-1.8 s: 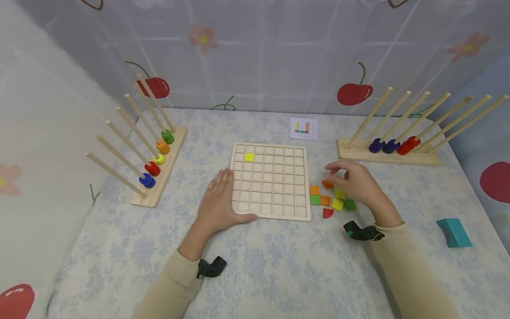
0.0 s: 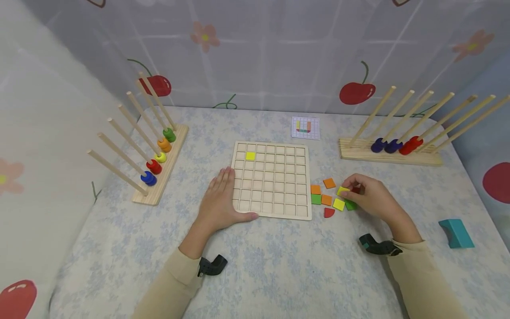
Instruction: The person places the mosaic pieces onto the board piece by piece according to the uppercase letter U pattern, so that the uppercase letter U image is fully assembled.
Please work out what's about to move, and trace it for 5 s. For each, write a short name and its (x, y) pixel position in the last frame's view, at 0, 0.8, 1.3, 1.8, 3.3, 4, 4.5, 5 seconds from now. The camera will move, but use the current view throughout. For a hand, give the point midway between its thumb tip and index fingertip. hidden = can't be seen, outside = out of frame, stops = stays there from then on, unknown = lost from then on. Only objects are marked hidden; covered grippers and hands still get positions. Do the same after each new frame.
yellow square tile: (343, 191) (310, 172) (279, 165) (254, 164) (249, 165) stops
right hand: (343, 191) (312, 172) (280, 163) (255, 162) (255, 167) (302, 178) (333, 189) (340, 197)

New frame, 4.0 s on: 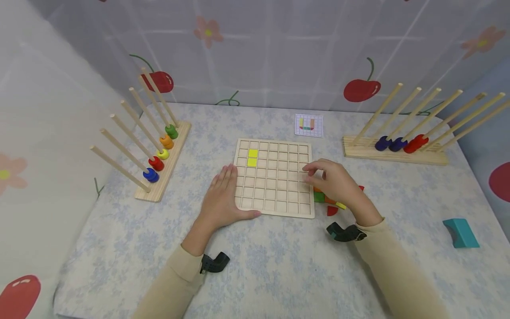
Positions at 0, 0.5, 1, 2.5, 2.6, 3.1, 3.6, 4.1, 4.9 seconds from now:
yellow square tile: (341, 206) (341, 206) (341, 206) (337, 194) (333, 192) (303, 178) (272, 172) (254, 169) (250, 171)
right hand: (305, 176) (336, 187) (344, 195) (338, 194) (334, 192) (304, 178) (273, 171) (255, 168) (251, 171)

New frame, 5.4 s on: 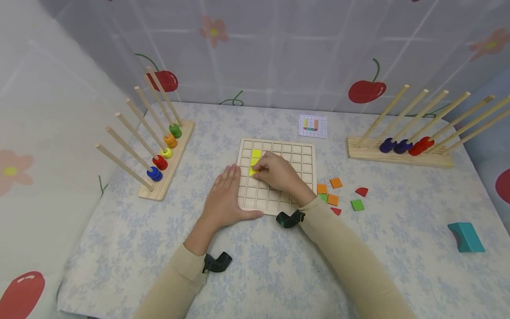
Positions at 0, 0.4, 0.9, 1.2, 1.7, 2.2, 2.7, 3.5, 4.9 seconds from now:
right hand: (254, 173) (264, 174) (300, 180) (322, 186) (344, 192) (357, 190) (366, 189) (364, 191) (357, 188)

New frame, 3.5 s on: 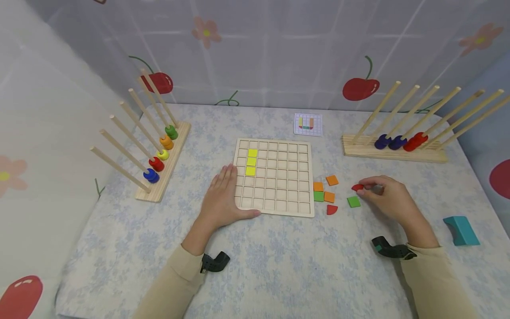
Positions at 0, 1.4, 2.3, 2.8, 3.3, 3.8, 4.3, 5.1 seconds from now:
red quarter-circle tile: (358, 187) (355, 184) (319, 177) (277, 173) (252, 176) (250, 178) stops
right hand: (359, 188) (353, 185) (319, 180) (277, 176) (253, 180) (249, 181) (250, 182) (254, 183)

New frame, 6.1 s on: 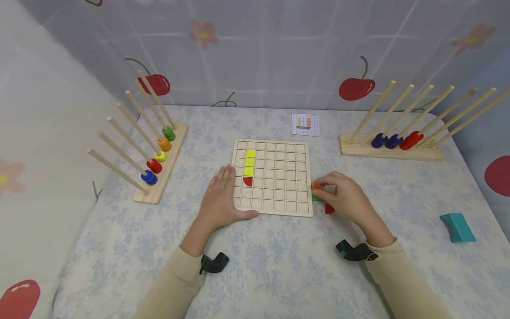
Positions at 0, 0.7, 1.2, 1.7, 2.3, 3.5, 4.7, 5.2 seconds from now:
green square tile: (316, 197) (315, 195) (317, 197) (318, 197) (307, 188) (258, 179) stops
right hand: (315, 190) (317, 196) (320, 199) (321, 199) (307, 189) (259, 180) (270, 183) (312, 188)

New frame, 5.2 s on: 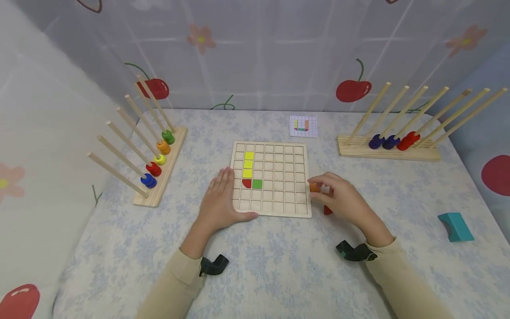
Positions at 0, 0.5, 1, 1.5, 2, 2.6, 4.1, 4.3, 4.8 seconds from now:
green square tile: (350, 200) (350, 200) (350, 200) (352, 199) (320, 185) (277, 179) (267, 184) stops
right hand: (311, 190) (347, 195) (350, 199) (350, 199) (319, 186) (277, 181) (268, 187) (272, 186) (309, 184)

